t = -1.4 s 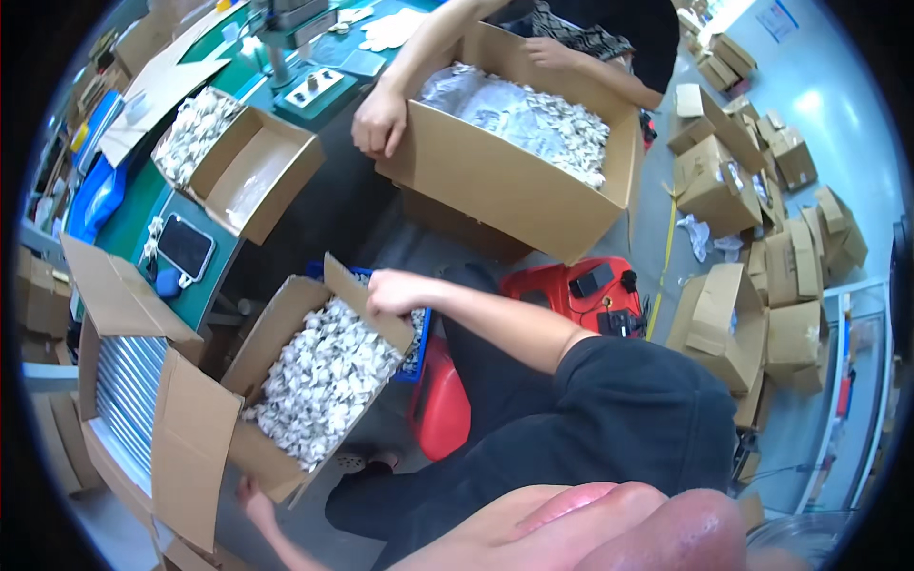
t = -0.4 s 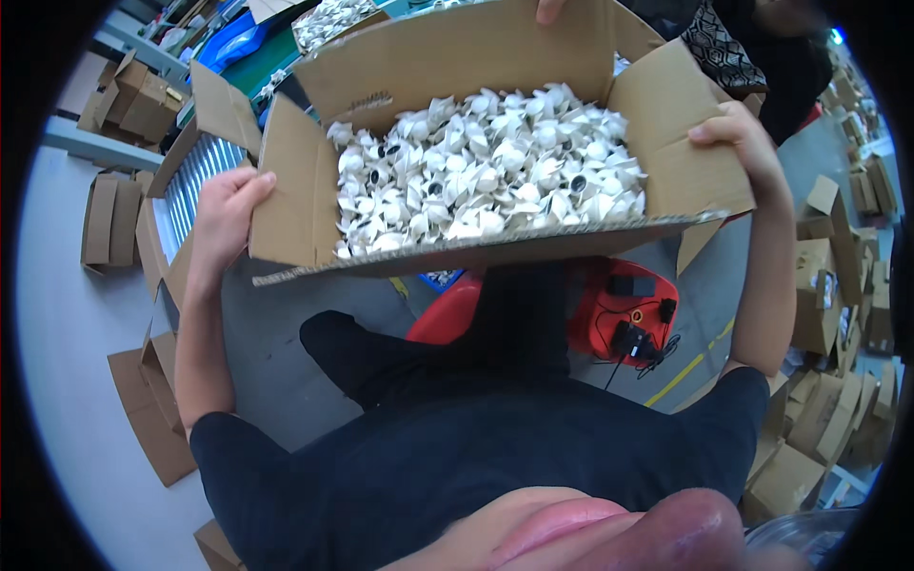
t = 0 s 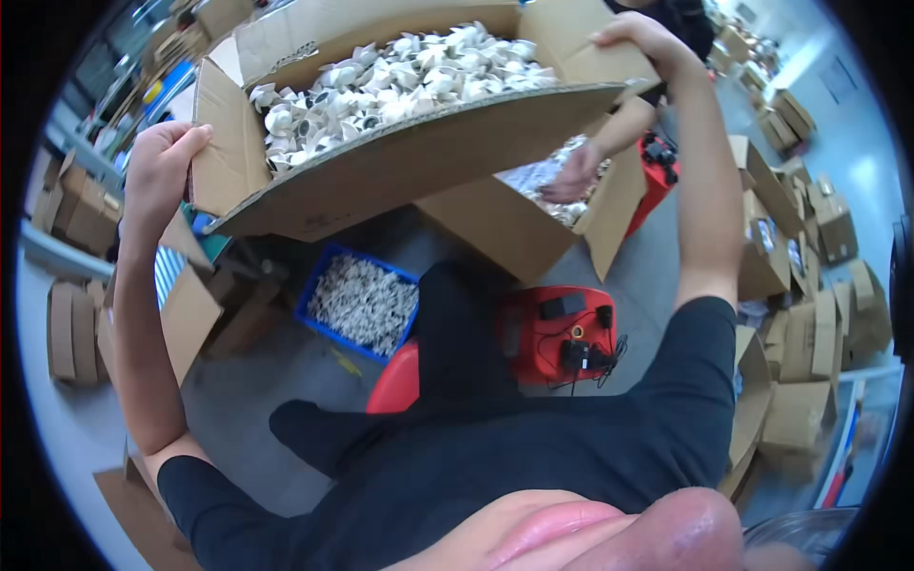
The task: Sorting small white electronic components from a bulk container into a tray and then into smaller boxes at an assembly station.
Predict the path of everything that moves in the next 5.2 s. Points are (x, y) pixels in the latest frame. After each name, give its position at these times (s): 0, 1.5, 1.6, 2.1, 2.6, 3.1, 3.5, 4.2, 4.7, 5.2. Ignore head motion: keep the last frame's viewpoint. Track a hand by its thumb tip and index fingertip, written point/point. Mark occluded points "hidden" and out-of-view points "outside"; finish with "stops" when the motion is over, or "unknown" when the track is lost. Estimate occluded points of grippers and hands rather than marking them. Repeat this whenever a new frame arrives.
red plastic stool: (396, 383) (396, 328) (396, 321) (404, 327) (407, 332) (410, 336) stops
left hand: (208, 119)/(208, 150) (397, 305)/(397, 329) (398, 304)/(398, 327) (414, 314)/(408, 322) (228, 367)/(506, 265) (254, 437)/(423, 349) (303, 368)/(388, 286) (296, 314)/(269, 310) (281, 306)/(278, 313) (297, 323)/(308, 327)
right hand: (603, 31)/(600, 30) (486, 177)/(500, 178) (485, 178)/(500, 179) (490, 182)/(504, 182) (512, 210)/(524, 207) (497, 210)/(512, 204) (494, 214)/(512, 210) (425, 260)/(424, 227) (389, 237)/(410, 213) (412, 228)/(427, 205)

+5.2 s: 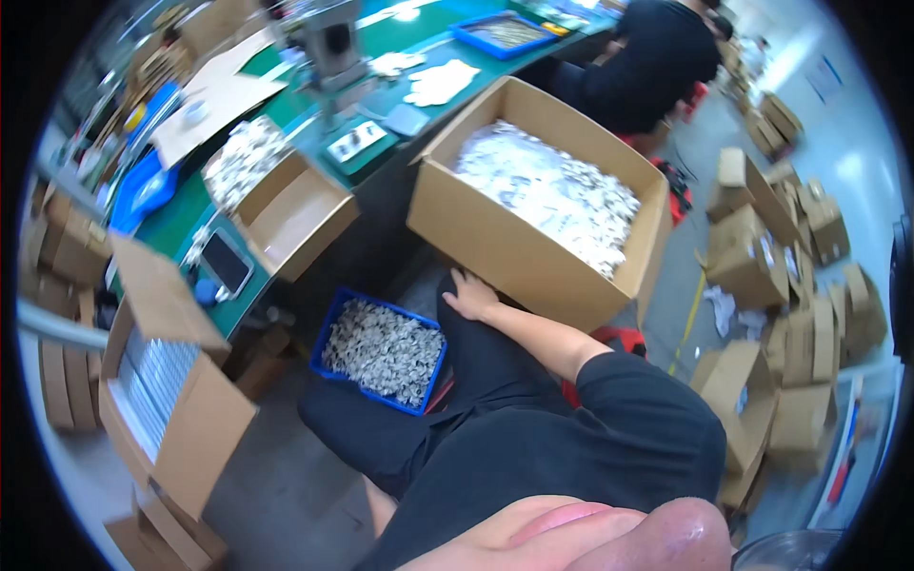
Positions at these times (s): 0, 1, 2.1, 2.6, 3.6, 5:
left hand: (324, 409)/(335, 409) (359, 356)/(370, 355) (358, 375)/(370, 368) (351, 368)/(364, 359) (329, 462)/(338, 451) (372, 505)/(379, 531)
right hand: (445, 295)/(456, 268) (476, 346)/(470, 320) (484, 355)/(480, 330) (476, 357)/(472, 333) (462, 365)/(457, 348) (387, 330)/(392, 325)

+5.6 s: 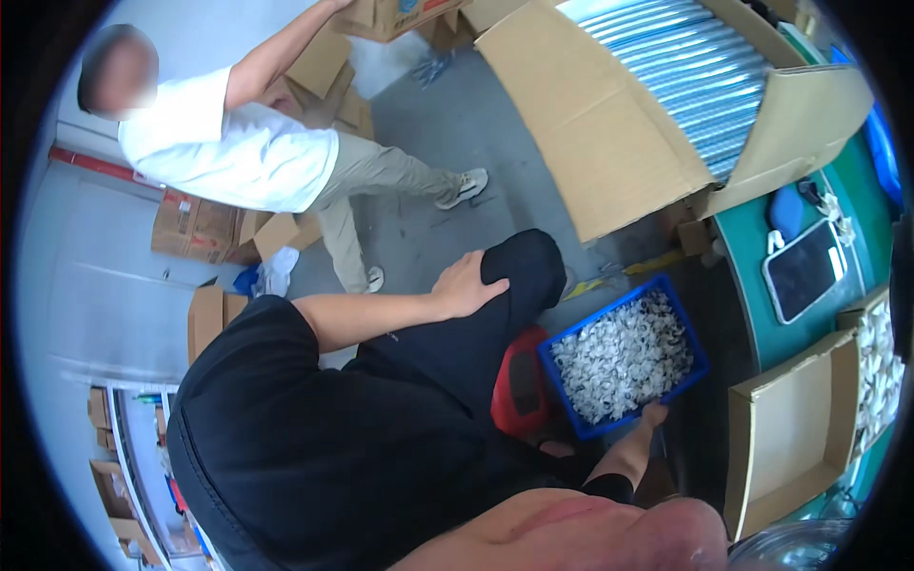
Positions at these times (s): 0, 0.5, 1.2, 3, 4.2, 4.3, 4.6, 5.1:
left hand: (503, 281)/(482, 250) (505, 278)/(489, 248) (426, 261)/(423, 246) (471, 279)/(457, 240) unknown
right hand: (659, 394)/(657, 402) (670, 421)/(671, 426) (546, 396)/(550, 400) (612, 420)/(602, 426) (521, 364)/(524, 366) (522, 365)/(524, 367) (515, 376)/(516, 379) (561, 389)/(563, 386)

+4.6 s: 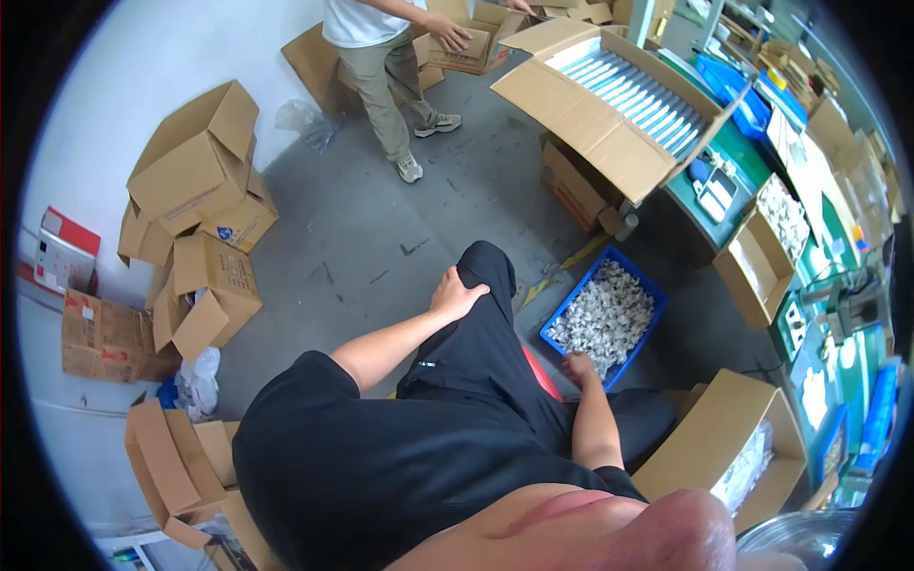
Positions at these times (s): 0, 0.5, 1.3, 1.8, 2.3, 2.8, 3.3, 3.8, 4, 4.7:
blue plastic tray of white components: (604, 317) (604, 317) (604, 317) (604, 317) (604, 317) (608, 291) (609, 278) stops
open cardboard carton with red and blue print: (468, 39) (468, 39) (454, 142) (597, 234) (684, 299) (682, 307) (683, 321) (683, 322) stops
left hand: (484, 287)/(454, 268) (480, 259)/(464, 237) (458, 175)/(458, 170) (530, 260)/(531, 255) (640, 271)/(645, 280) (592, 265)/(582, 264) (610, 287)/(616, 276) (625, 269)/(627, 262) (620, 303)/(628, 285) (596, 308)/(601, 303)
right hand: (562, 356)/(561, 360) (616, 334)/(613, 335) (580, 312)/(574, 312) (644, 288)/(637, 283) (661, 374)/(660, 370) (663, 394)/(664, 386) (664, 411)/(664, 401) (668, 410)/(668, 403) (668, 409)/(669, 400) (665, 418)/(665, 409)

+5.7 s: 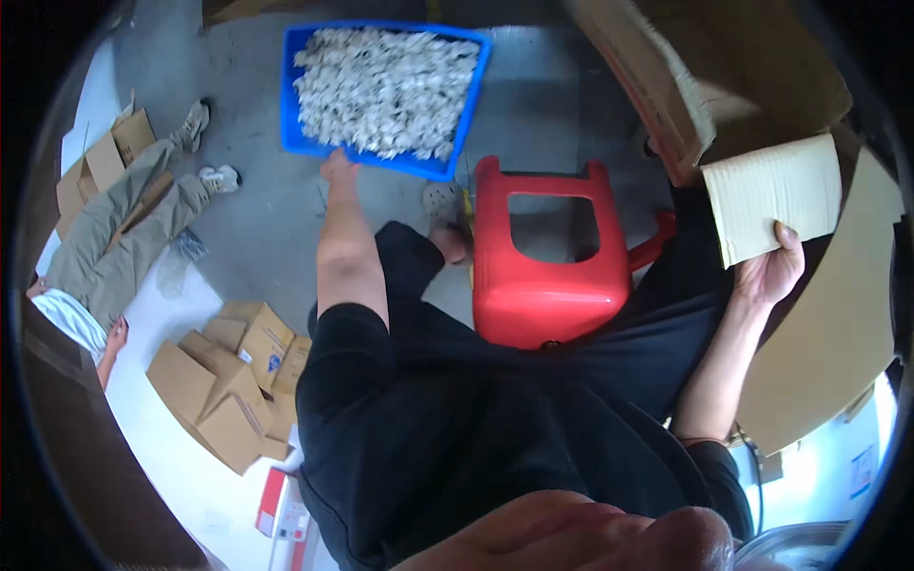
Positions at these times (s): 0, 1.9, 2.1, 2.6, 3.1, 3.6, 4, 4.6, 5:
blue plastic tray of white components: (383, 96) (444, 108) stops
open cardboard carton with red and blue print: (728, 100) (642, 109) (623, 96) (665, 79) (655, 129) (681, 105) stops
left hand: (353, 147)/(342, 144) (562, 123)/(563, 120) (539, 119)/(536, 108) (580, 131)/(562, 111) (624, 126)/(604, 133) (650, 123)/(652, 136) (791, 174)/(784, 171) unknown
right hand: (783, 234)/(786, 185) (744, 106)/(753, 107) (776, 74)/(777, 74) (700, 32)/(695, 35) (686, 46)/(689, 40) (694, 76)/(692, 74) (846, 177)/(792, 115) unknown

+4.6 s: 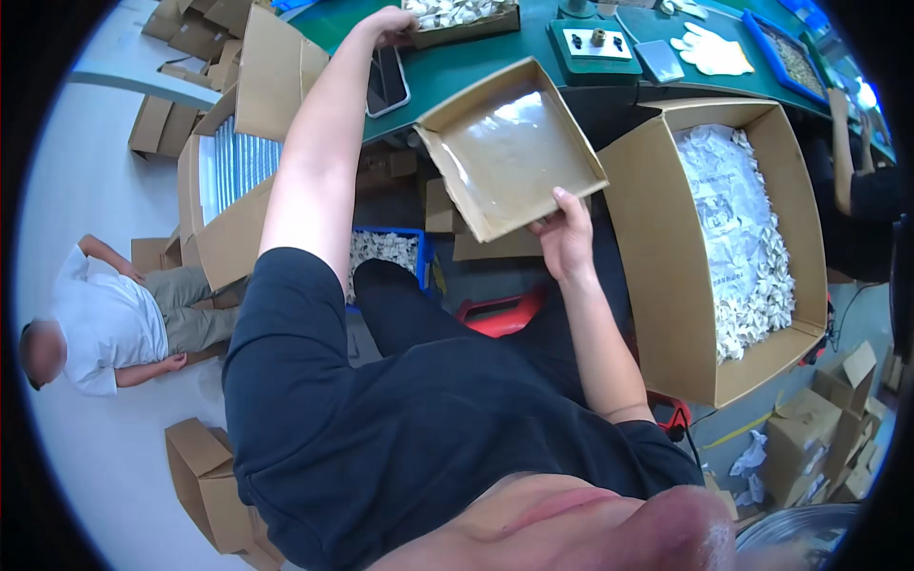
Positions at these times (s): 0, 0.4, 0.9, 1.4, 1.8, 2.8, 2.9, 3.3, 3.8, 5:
shallow cardboard tray with glossy taped bottom: (510, 148) (562, 197) (576, 240) (566, 174) hidden hidden hidden hidden hidden (448, 25)
small cardboard tray for white components: (460, 17) (443, 27) (391, 75) (387, 236) (405, 309) (493, 210) (497, 206) (501, 194) (499, 196) (417, 124)
left hand: (416, 22)/(419, 22) (390, 24)/(396, 23) (366, 55)/(386, 37) (318, 247)/(337, 186) (325, 321)/(338, 254) (465, 221)/(473, 217) (474, 214)/(481, 214) (473, 185)/(477, 198) (473, 168)/(471, 189) (379, 158)/(399, 155)
right hand: (564, 187)/(551, 174) (601, 244)/(599, 225) (616, 292)/(610, 271) (623, 207)/(603, 185) (504, 112)/(493, 116) (519, 191)/(521, 201) (521, 191)/(523, 202) (517, 188)/(523, 198) (528, 161)/(533, 174) (424, 10)/(421, 2)

